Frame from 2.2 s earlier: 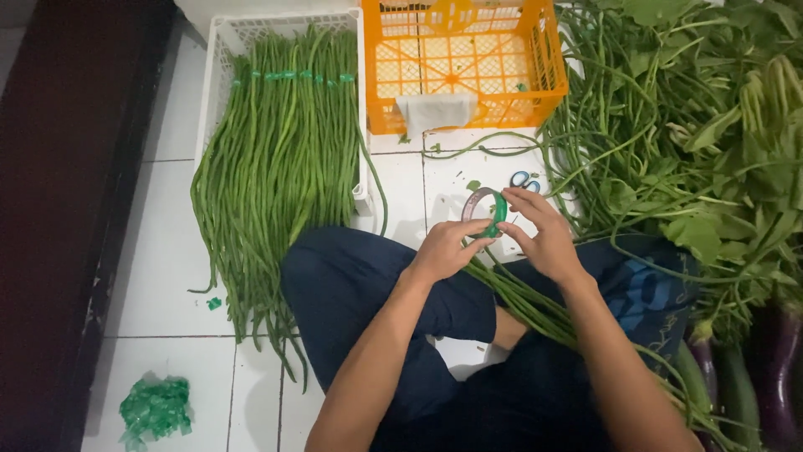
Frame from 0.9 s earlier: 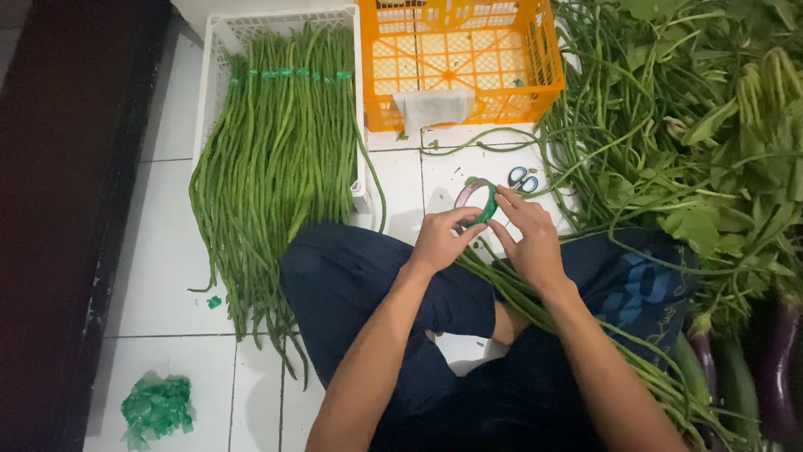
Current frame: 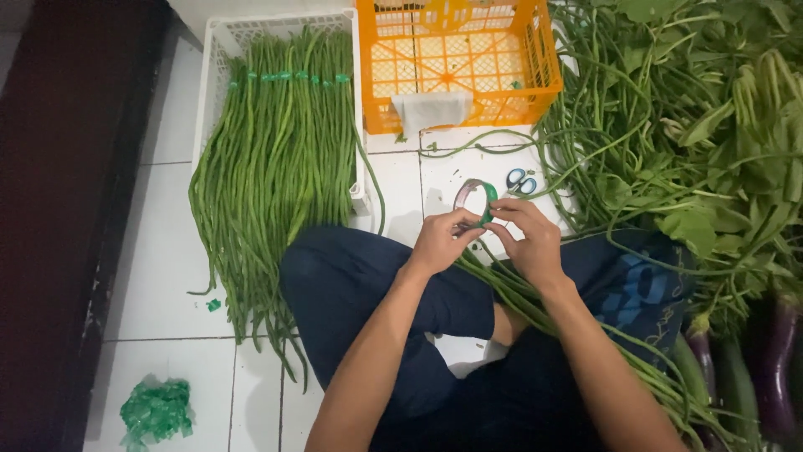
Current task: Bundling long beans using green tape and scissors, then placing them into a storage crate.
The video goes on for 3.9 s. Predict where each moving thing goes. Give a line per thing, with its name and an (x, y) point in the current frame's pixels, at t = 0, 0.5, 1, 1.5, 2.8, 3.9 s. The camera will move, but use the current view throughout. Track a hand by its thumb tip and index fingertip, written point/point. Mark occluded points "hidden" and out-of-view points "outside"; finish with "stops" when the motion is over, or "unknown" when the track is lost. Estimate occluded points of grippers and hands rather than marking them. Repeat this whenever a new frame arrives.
green tape roll: (476, 203) (476, 203) (475, 204) (471, 208) (471, 212) (480, 219)
right hand: (487, 220)/(489, 210) (486, 224)/(488, 223) (487, 222)/(487, 222) (493, 222)/(491, 218) (499, 236)/(507, 232) (495, 229)/(499, 216)

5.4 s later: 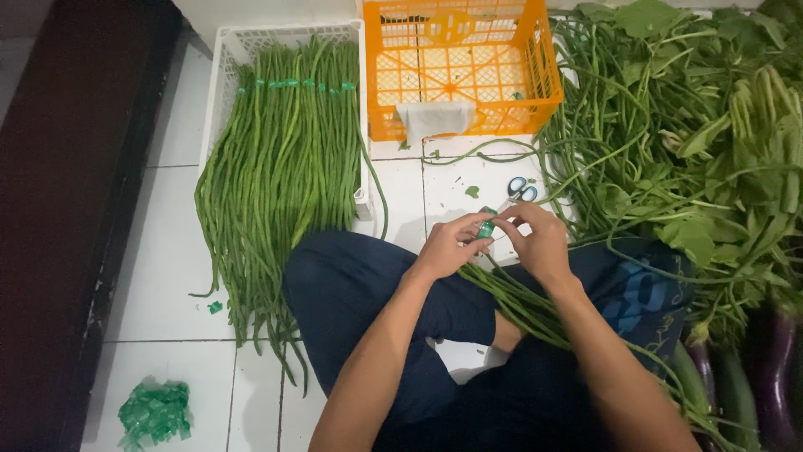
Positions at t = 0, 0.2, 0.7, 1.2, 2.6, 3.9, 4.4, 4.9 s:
blue-handled scissors: (518, 193) (518, 193) (518, 193) (518, 193) (518, 193) (507, 188) (538, 206) (524, 236)
left hand: (488, 242)/(492, 217) (490, 243)/(488, 205) (486, 245)/(483, 196) (487, 250)/(491, 206) (479, 233)/(477, 218) stops
right hand: (498, 222)/(500, 218) (498, 218)/(501, 215) (497, 227)/(502, 203) (503, 211)/(505, 210) (503, 198)/(504, 198) (534, 191)/(529, 183) (558, 229)/(560, 205) (544, 252)/(545, 231)

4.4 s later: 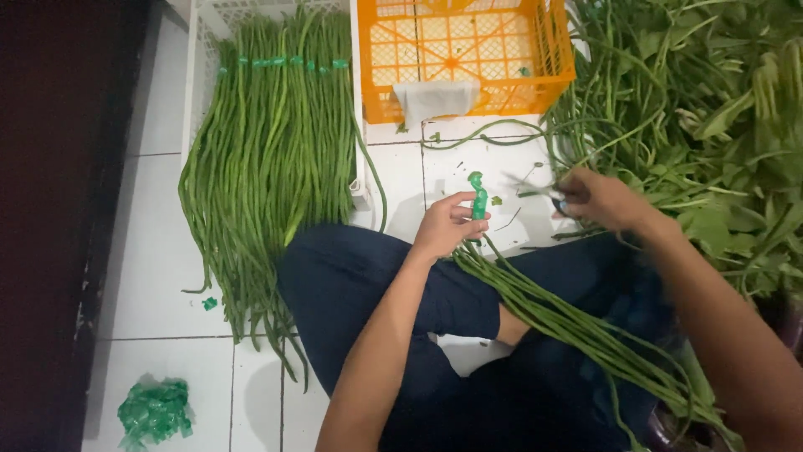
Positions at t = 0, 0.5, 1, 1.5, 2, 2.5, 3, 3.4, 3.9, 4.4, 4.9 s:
green tape roll: (478, 211) (480, 216) (474, 213) (477, 216) (479, 218) (478, 218) (431, 187) (464, 172) stops
blue-handled scissors: (550, 193) (535, 226) (536, 219) (540, 193) (547, 201) stops
strip of green tape: hidden hidden hidden (479, 202) (482, 198) (492, 190) (500, 178) (523, 188) (530, 198) (536, 208) (544, 219)
left hand: (486, 223)/(481, 198) (487, 227)/(484, 201) (485, 225)/(475, 196) (488, 230)/(479, 201) (490, 232)/(484, 203) (487, 232)/(485, 203) (445, 203)/(440, 178) (456, 232)/(449, 246) (458, 258)/(449, 268) (509, 250)/(493, 239) (497, 220)/(495, 230)
right hand: (568, 214)/(570, 189) (553, 238)/(554, 216) (553, 225)/(555, 208) (556, 211)/(554, 205) (494, 197)/(489, 183) (508, 178)/(509, 173) (529, 176)/(524, 178) (528, 197)/(536, 194) (498, 287)/(507, 239) (505, 273)/(533, 234) (514, 262)/(554, 226)

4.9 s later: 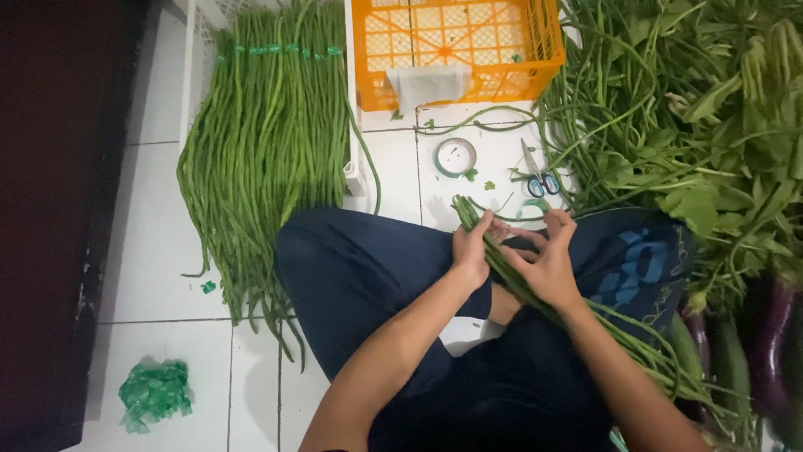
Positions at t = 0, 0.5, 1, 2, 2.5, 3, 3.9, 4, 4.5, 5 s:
strip of green tape: (534, 207) (551, 189) (536, 194) (507, 204) (503, 207) (498, 210) (499, 233) (500, 236) (502, 226) (491, 222)
left hand: (489, 209)/(488, 220) (496, 207)/(496, 221) (472, 195)/(482, 225) (464, 193)/(465, 220) (485, 201)/(484, 207) (458, 189)/(459, 226) (459, 186)/(463, 219) (460, 186)/(464, 219) (450, 182)/(456, 223) (457, 180)/(484, 206)
right hand: (505, 250)/(544, 214) (517, 239)/(560, 197) (510, 244)/(558, 196) (480, 270)/(522, 197) (489, 273)/(503, 206) (485, 267)/(512, 205) (502, 235)/(523, 234) (503, 234)/(523, 233) (500, 233)/(525, 218) (486, 231)/(509, 213)

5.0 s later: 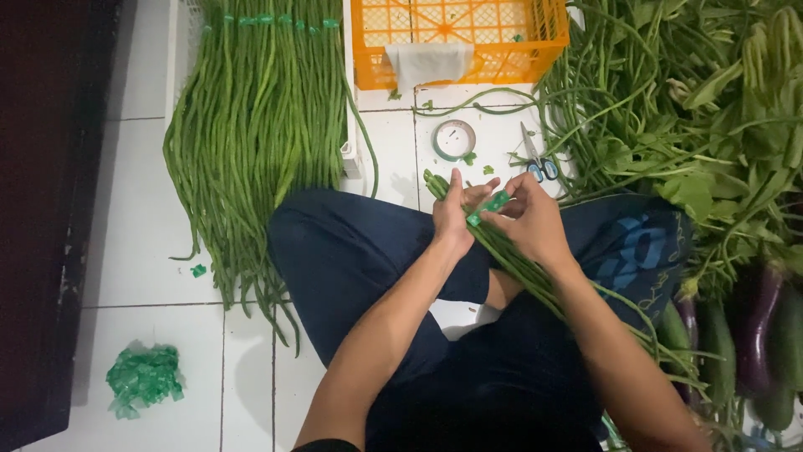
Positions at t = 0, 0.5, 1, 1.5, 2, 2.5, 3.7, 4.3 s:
strip of green tape: (489, 207) (502, 202) (504, 205) (486, 206) (487, 210) (478, 215) (471, 214) (470, 213)
left hand: (455, 163)/(483, 191) (447, 169)/(469, 197) (446, 167)/(465, 197) (447, 164)/(476, 190) (452, 163)/(465, 195) (445, 167)/(465, 189) (443, 169)/(455, 196) (446, 169)/(458, 193)
right hand: (484, 216)/(508, 198) (496, 209)/(527, 191) (495, 212)/(527, 194) (477, 216)/(505, 195) (478, 219)/(508, 201) (463, 228)/(492, 208) (460, 226)/(483, 203) (460, 227)/(482, 199)

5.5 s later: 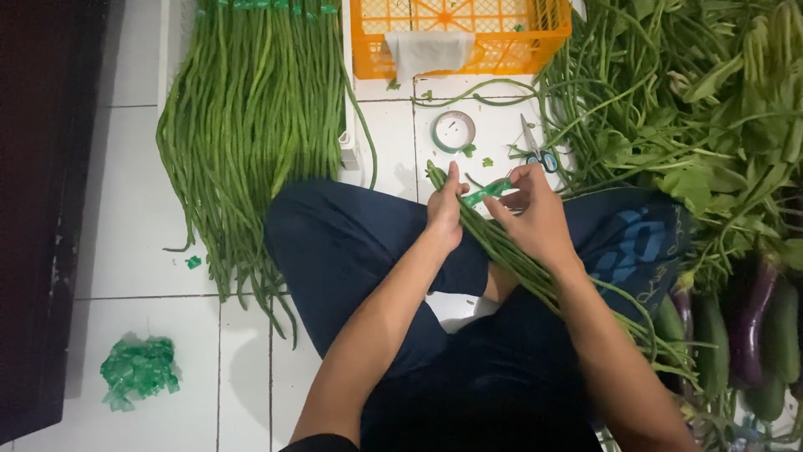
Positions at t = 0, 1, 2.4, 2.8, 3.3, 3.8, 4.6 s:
bunch of long beans: (521, 266) (540, 269) (539, 271) (541, 272) (523, 264) stops
strip of green tape: (487, 192) (473, 205) (473, 206) (474, 206) (472, 210) stops
left hand: (455, 163)/(460, 191) (450, 161)/(460, 189) (453, 165)/(459, 192) (455, 165)/(460, 192) (457, 172)/(457, 196) (460, 176)/(458, 200) (470, 171)/(481, 178)
right hand: (487, 197)/(513, 183) (464, 218)/(488, 195) (462, 218)/(485, 185) (462, 221)/(488, 186) (483, 202)/(491, 195) (496, 199)/(496, 197) (477, 205)/(475, 206)

